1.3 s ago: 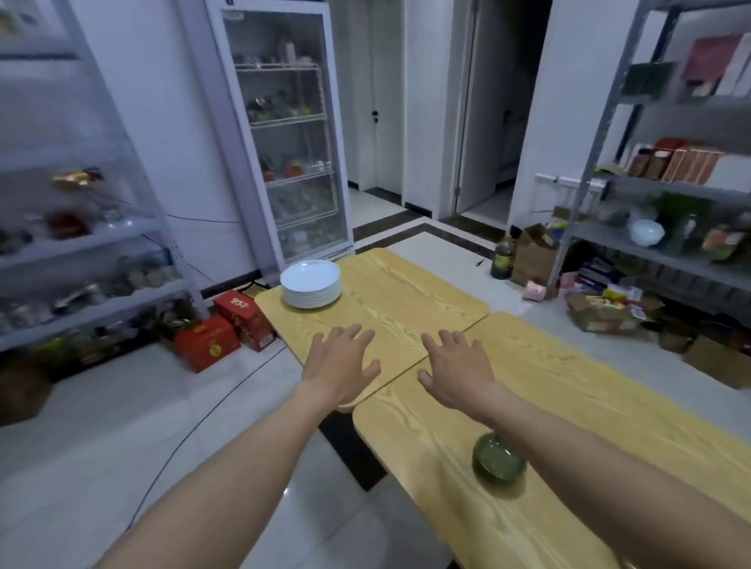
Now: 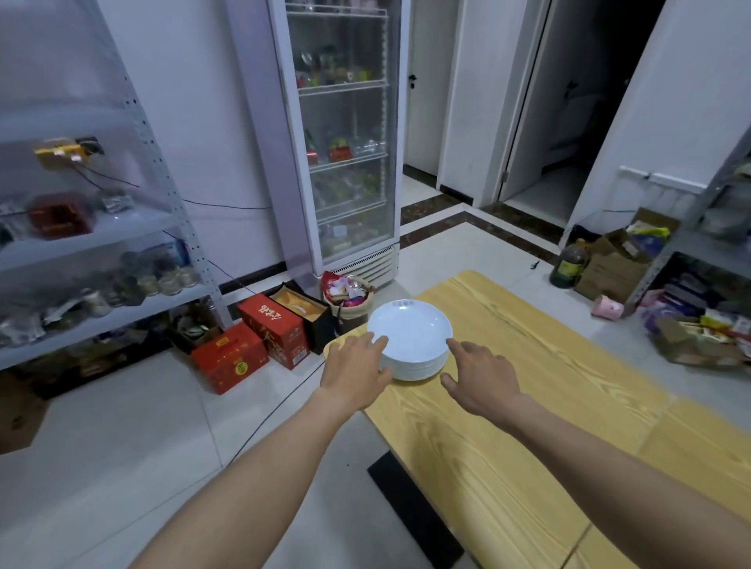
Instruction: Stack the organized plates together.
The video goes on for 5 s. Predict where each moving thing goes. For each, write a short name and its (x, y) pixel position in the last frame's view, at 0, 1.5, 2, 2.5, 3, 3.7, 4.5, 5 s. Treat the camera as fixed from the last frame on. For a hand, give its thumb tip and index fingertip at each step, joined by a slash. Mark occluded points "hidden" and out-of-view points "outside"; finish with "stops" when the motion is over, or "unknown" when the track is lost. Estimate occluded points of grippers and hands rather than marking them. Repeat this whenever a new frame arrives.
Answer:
short stack of white plates: (410, 337) (408, 333) (452, 333) (632, 475) outside outside outside outside
left hand: (389, 361)/(384, 332) (389, 340)/(388, 317) (428, 337)/(436, 311) (590, 475)/(603, 423) outside outside outside outside
right hand: (442, 369)/(449, 337) (414, 347)/(436, 331) (453, 353)/(486, 339) (643, 516)/(717, 504) outside unknown

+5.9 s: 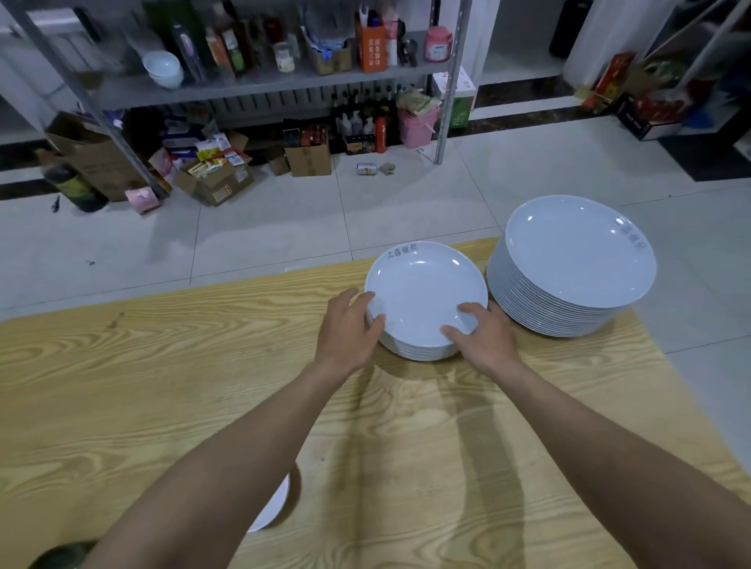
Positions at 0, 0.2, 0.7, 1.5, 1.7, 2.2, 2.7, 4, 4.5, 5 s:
small green dishes: (61, 558) (61, 558) (61, 558) (61, 558) (61, 558) outside outside (208, 395) (251, 339) (259, 330)
small white dishes: (270, 501) (270, 501) (270, 501) (270, 501) (270, 501) (270, 501) (270, 501) (313, 364) (332, 324) (331, 321)
left hand: (380, 314)/(368, 292) (365, 330)/(356, 303) (174, 463)/(173, 393) outside outside outside outside (207, 419)/(193, 384) (254, 354)/(242, 328) (260, 343)/(249, 320)
right hand: (443, 324)/(458, 306) (438, 343)/(457, 322) (235, 488)/(262, 403) outside/(88, 510) outside/(120, 519) outside/(168, 519) outside/(211, 546) (329, 380)/(325, 367) (340, 338)/(344, 327) (336, 335)/(340, 325)

